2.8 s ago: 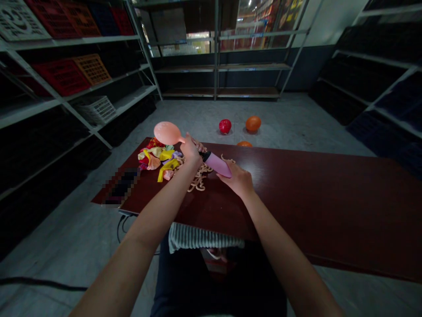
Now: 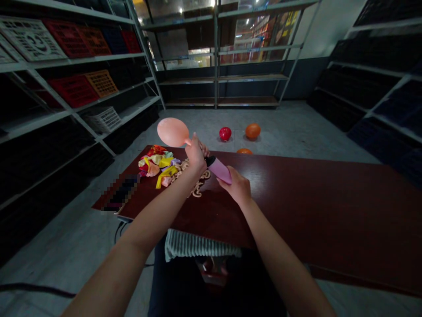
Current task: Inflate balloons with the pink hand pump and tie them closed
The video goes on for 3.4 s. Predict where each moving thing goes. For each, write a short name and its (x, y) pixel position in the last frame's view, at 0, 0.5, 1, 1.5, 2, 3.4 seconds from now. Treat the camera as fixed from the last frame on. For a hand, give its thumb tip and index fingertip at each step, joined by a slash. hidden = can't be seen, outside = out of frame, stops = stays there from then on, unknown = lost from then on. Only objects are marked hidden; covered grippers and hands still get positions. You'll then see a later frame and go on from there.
peach balloon: (173, 132) (149, 144) (124, 128) (176, 127) (157, 154) (159, 147)
pink hand pump: (216, 167) (208, 173) (206, 171) (218, 166) (208, 173) (208, 172)
left hand: (195, 132)/(199, 147) (170, 141)/(175, 152) (144, 124)/(153, 135) (191, 128)/(197, 140) (172, 145)/(180, 157) (178, 143)/(183, 155)

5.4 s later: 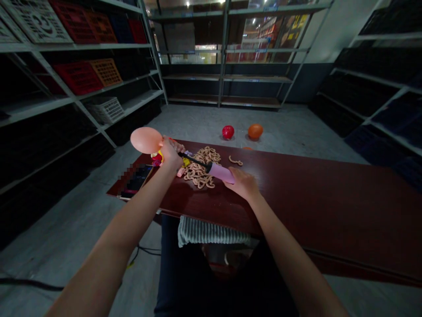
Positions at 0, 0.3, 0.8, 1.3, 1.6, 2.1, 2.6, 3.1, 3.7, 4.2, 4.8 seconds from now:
peach balloon: (146, 140) (138, 110) (200, 118) (165, 134) (144, 143) (154, 82) (213, 108) (159, 136) (145, 61) (214, 103) (180, 138)
pink hand pump: (215, 170) (222, 164) (237, 159) (220, 167) (216, 169) (235, 156) (244, 156) (220, 167) (232, 159) (241, 155) (224, 163)
left hand: (165, 133)/(170, 145) (159, 106)/(169, 125) (215, 118)/(221, 133) unknown
right hand: (225, 179)/(227, 171) (228, 176)/(231, 166) (235, 170)/(241, 163) (227, 176)/(231, 167) (225, 178)/(228, 171) (233, 169)/(238, 162) (239, 165)/(245, 161) (225, 176)/(230, 166) (230, 171)/(237, 162) (235, 166)/(242, 162) (228, 173)/(234, 162)

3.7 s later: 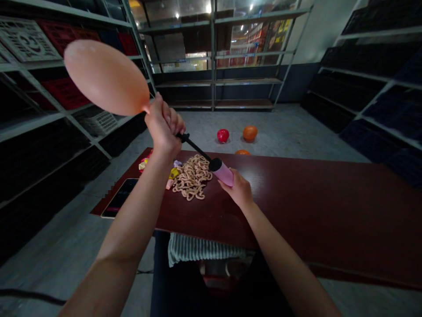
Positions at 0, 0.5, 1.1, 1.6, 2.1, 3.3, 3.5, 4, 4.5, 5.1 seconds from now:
peach balloon: (107, 78) (195, 113) (165, 149) (168, 135) (189, 122) (193, 121) (168, 129) (153, 123) (145, 134) (161, 126)
pink hand pump: (218, 169) (230, 163) (213, 172) (217, 170) (222, 165) (225, 167) (214, 172) (218, 171) (212, 174) (219, 171)
left hand: (156, 91)/(162, 117) (213, 118)/(216, 135) (188, 145)/(193, 151) (186, 133)/(194, 149) (201, 129)/(203, 142) (209, 127)/(209, 142) (187, 135)/(187, 148) (178, 125)/(180, 141) (170, 135)/(170, 147) (185, 128)/(187, 146)
right hand: (220, 180)/(227, 170) (225, 174)/(233, 169) (219, 182)/(224, 170) (220, 180)/(227, 169) (223, 176)/(230, 170) (225, 177)/(231, 171) (220, 182)/(224, 172) (224, 181)/(228, 170) (220, 183)/(223, 175) (224, 181)/(227, 170)

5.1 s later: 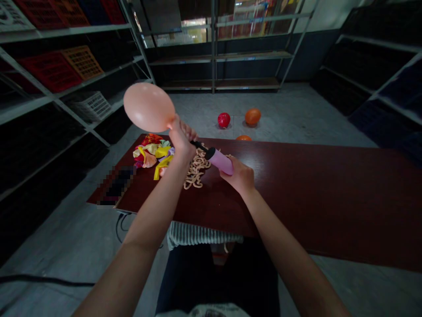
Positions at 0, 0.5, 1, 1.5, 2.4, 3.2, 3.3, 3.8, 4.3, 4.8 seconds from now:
peach balloon: (149, 107) (146, 123) (91, 107) (173, 112) (78, 68) (153, 129) (147, 150) (86, 135) (172, 113) (146, 142)
pink hand pump: (217, 158) (212, 159) (213, 158) (224, 154) (216, 159) (212, 162) (207, 166) (202, 168) (225, 155) (211, 163)
left hand: (177, 111)/(181, 131) (176, 125)/(175, 136) (136, 103)/(143, 123) (201, 115)/(203, 131) (134, 86)/(144, 114) (181, 132)/(184, 149) (172, 139)/(175, 155) (121, 127)/(124, 145) (195, 117)/(201, 133) (175, 137)/(173, 148)
right hand: (223, 169)/(226, 157) (219, 170)/(223, 158) (221, 169)/(225, 159) (227, 165)/(233, 159) (221, 170)/(226, 159) (221, 171)/(225, 161) (219, 174)/(222, 164) (215, 175)/(218, 166) (227, 165)/(235, 159) (220, 171)/(224, 162)

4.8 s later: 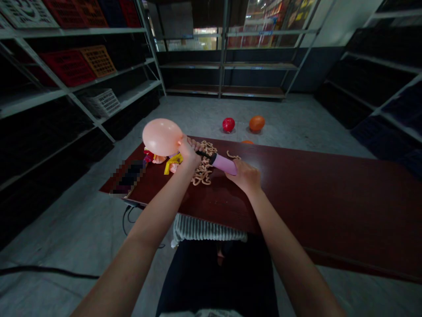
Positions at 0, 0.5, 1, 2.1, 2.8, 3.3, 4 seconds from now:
peach balloon: (162, 137) (106, 103) (200, 95) (104, 40) (215, 87) (124, 119) (243, 73)
pink hand pump: (220, 162) (215, 163) (240, 153) (232, 159) (242, 157) (224, 165) (250, 160)
left hand: (189, 135)/(186, 145) (146, 107)/(152, 128) (224, 108)/(225, 127) (175, 62)/(183, 95) (235, 110)/(233, 125) (165, 120)/(166, 132) (249, 108)/(248, 123)
right hand: (228, 171)/(232, 162) (223, 172)/(228, 165) (235, 163)/(243, 159) (231, 173)/(237, 161) (238, 170)/(245, 162) (233, 175)/(237, 165) (243, 168)/(249, 165)

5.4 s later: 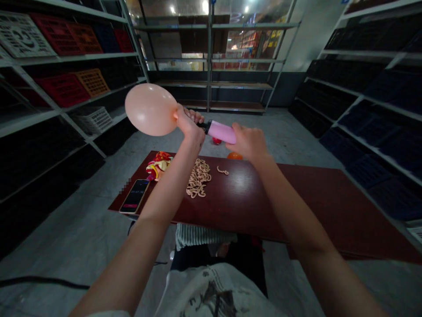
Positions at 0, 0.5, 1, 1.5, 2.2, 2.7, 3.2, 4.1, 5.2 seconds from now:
peach balloon: (152, 109) (149, 108) (132, 106) (154, 114) (138, 123) (160, 109) (166, 129) (157, 119) (151, 135)
pink hand pump: (218, 131) (220, 125) (231, 125) (214, 134) (226, 143) (225, 144) (218, 154) (224, 158) (231, 165)
left hand: (179, 98)/(184, 114) (178, 103)/(176, 110) (164, 99)/(162, 107) (184, 111)/(183, 122) (170, 119)/(168, 126) (192, 115)/(192, 128) (192, 126)/(190, 141) (187, 125)/(188, 138) (173, 130)/(175, 142)
right hand: (227, 141)/(234, 130) (234, 135)/(238, 125) (243, 136)/(248, 126) (225, 143)/(229, 133) (238, 151)/(242, 143) (232, 156)/(237, 145) (227, 164)/(233, 155) (229, 169)/(235, 159) (241, 173)/(245, 165)

